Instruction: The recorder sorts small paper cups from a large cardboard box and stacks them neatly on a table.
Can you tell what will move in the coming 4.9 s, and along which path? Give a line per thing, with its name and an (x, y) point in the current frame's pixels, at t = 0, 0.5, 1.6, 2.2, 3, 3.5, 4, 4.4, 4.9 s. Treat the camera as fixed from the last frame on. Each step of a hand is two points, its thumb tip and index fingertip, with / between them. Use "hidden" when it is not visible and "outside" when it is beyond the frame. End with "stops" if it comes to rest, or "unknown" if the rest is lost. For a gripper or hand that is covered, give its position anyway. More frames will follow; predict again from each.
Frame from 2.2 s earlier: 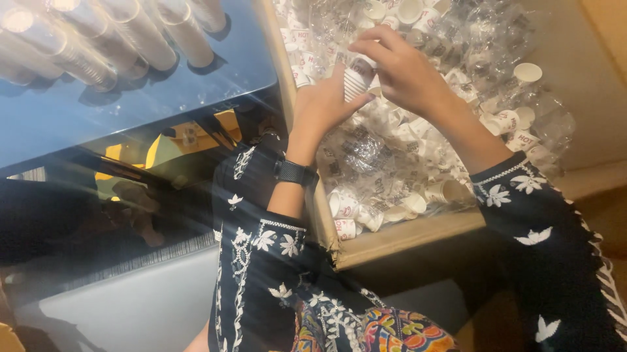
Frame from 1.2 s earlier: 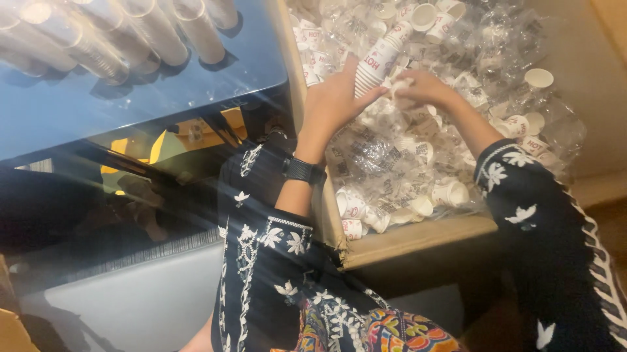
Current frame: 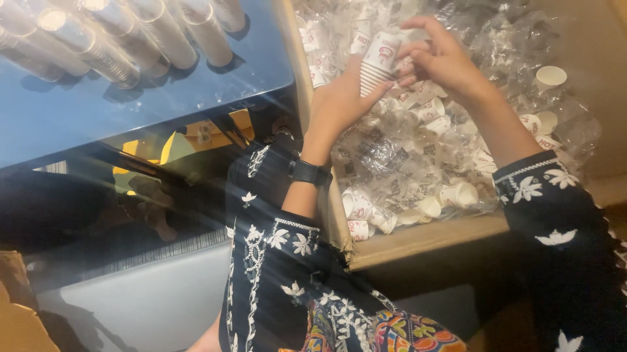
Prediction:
tall stack of paper cups: (376, 66) (379, 65) (381, 78) (386, 72) (383, 70) (387, 79) (383, 94) (383, 96) (380, 99)
crumpled clear plastic wrapper: hidden hidden hidden hidden hidden (431, 52) (449, 43) hidden hidden
left hand: (389, 86)/(362, 54) (391, 84)/(360, 50) (391, 102)/(365, 71) (395, 86)/(376, 53) (393, 83)/(373, 60) (398, 94)/(383, 61) (387, 106)/(380, 78) (383, 111)/(375, 89) (382, 111)/(373, 88)
right hand: (404, 53)/(396, 29) (388, 136)/(384, 122) (397, 59)/(390, 43) (412, 111)/(388, 95) (444, 92)/(449, 62) (422, 67)/(421, 45) (451, 43)/(445, 35) (416, 103)/(416, 108) (387, 124)/(389, 123)

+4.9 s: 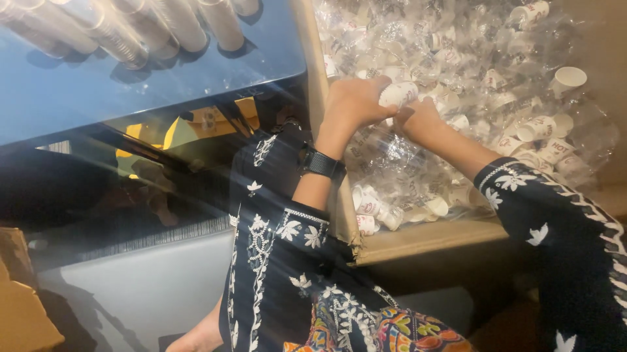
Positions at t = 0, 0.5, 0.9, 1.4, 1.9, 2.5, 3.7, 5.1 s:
tall stack of paper cups: (396, 96) (398, 92) (401, 75) (402, 69) (405, 74) (402, 75) (402, 71) (403, 83)
white paper cup: hidden (444, 68) (444, 50) (434, 48) (419, 62) (413, 60) hidden hidden
left hand: (397, 108)/(389, 85) (397, 104)/(393, 78) (402, 91)/(394, 63) (407, 82)/(396, 48) (412, 91)/(395, 62) (408, 91)/(390, 54) (407, 89)/(388, 58) (410, 101)/(390, 68)
right hand: (398, 122)/(400, 122) (441, 82)/(440, 63) (446, 64)/(443, 41) (445, 54)/(431, 36) (428, 63)/(414, 49) (439, 121)/(438, 121) (434, 39)/(425, 50) (435, 61)/(417, 42)

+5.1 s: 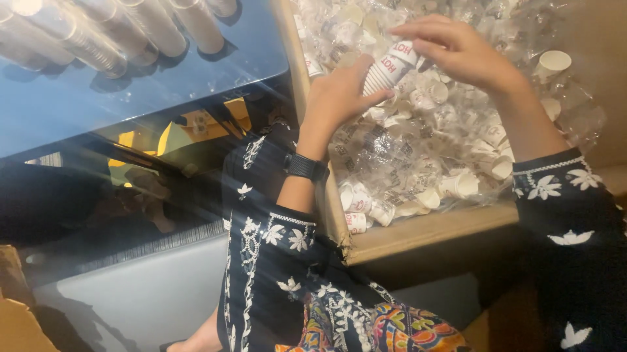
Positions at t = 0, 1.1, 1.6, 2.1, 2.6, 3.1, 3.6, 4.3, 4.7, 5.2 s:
tall stack of paper cups: (385, 74) (384, 61) (386, 62) (387, 68) (350, 55) (164, 57) (229, 20) stops
clear plastic sleeve: hidden hidden hidden hidden hidden hidden hidden hidden (316, 130) (241, 136)
white paper cup: hidden hidden (432, 82) (445, 28) hidden hidden hidden hidden hidden hidden
left hand: (392, 91)/(370, 60) (390, 82)/(372, 54) (391, 83)/(372, 53) (391, 90)/(372, 61) (364, 68)/(348, 33) (207, 79)/(172, 57) (174, 139)/(124, 124) (283, 162)/(286, 143) (288, 109)/(286, 81) (246, 88)/(242, 85)
right hand: (414, 50)/(395, 32) (413, 97)/(421, 83) (435, 86)/(448, 55) (449, 35)/(449, 22) (439, 21)/(419, 26) (400, 80)/(400, 74) (374, 154)/(370, 124) (402, 113)/(406, 110) (308, 57)/(299, 70) (277, 67)/(275, 71)

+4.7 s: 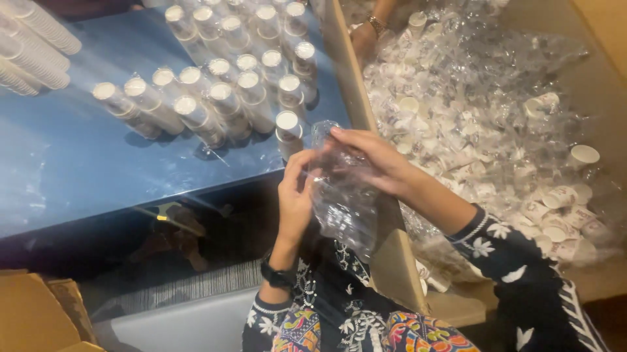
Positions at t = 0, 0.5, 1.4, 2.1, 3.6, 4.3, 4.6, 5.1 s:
tall stack of paper cups: (290, 135) (290, 135) (277, 129) (258, 216) (284, 218) (273, 194) stops
clear plastic sleeve: (343, 191) (280, 191) (275, 124) (264, 215) (282, 218) (265, 201) (264, 201) (268, 194)
left hand: (321, 172)/(320, 151) (287, 153)/(284, 150) (264, 138)/(260, 140) (239, 194)/(240, 192) (272, 214)/(261, 197) (251, 194)/(255, 201) (248, 191)/(246, 195) (254, 190)/(244, 191)
right hand: (340, 133)/(332, 141) (314, 140)/(312, 142) (288, 132)/(291, 132) (283, 200)/(279, 190) (270, 204)/(270, 193) (284, 208)/(282, 201) (284, 190)/(286, 192) (283, 191)/(280, 187)

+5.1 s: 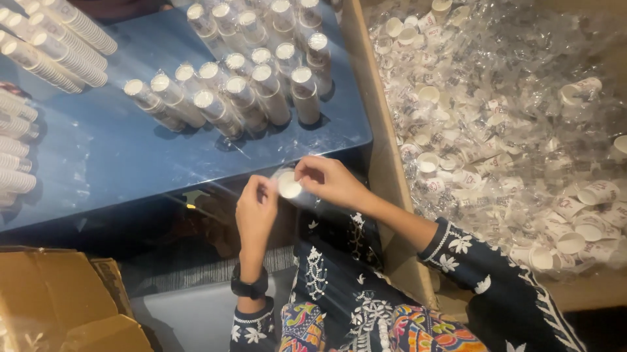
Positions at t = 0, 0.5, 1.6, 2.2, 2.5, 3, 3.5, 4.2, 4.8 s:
tall stack of paper cups: (292, 188) (303, 190) (300, 152) (313, 151) (303, 137) (302, 135) (299, 135) (288, 145) (305, 127)
clear plastic sleeve: (290, 186) (303, 190) (298, 152) (307, 148) (302, 137) (302, 135) (299, 135) (288, 145) (305, 127)
left hand: (277, 182)/(268, 183) (302, 186)/(301, 168) (276, 135)/(279, 129) (286, 135)/(281, 131) (282, 137)/(283, 130) (309, 148)/(300, 137) (303, 154)/(298, 142) (303, 152)/(269, 127) (313, 141)/(289, 124)
right hand: (303, 184)/(301, 180) (304, 189)/(302, 186) (316, 182)/(297, 157) (319, 170)/(311, 141) (310, 159)/(306, 142) (312, 155)/(304, 120) (305, 155)/(302, 134) (312, 128)/(302, 141) (314, 147)/(330, 111)

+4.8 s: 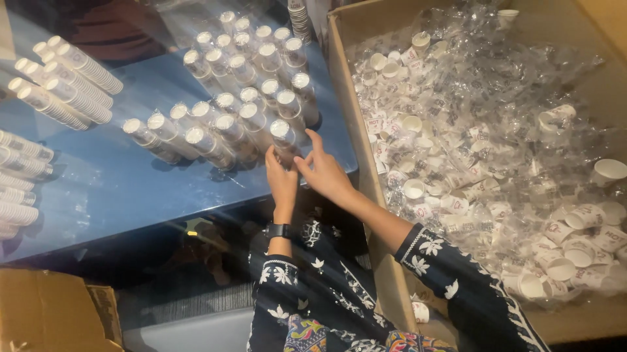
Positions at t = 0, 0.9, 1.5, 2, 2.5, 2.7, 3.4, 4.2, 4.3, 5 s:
white HOT paper cup: hidden hidden (402, 187) (403, 180) (430, 164) (420, 175) (420, 173) (423, 173) (424, 173) (425, 166)
left hand: (298, 158)/(276, 144) (298, 161)/(274, 149) (330, 197)/(313, 181) (407, 184)/(411, 167) (442, 190)/(422, 142) (435, 186)/(415, 160) (434, 181)/(409, 164) (436, 180)/(412, 164) (437, 180)/(413, 164) (438, 171)/(416, 155)
right hand: (296, 161)/(310, 130) (296, 173)/(292, 166) (424, 225)/(418, 219) (467, 174)/(452, 168) (445, 163)/(443, 166) (435, 161)/(429, 160) (430, 205)/(412, 189) (423, 206)/(409, 190) (418, 202)/(409, 191) (442, 193)/(434, 183)

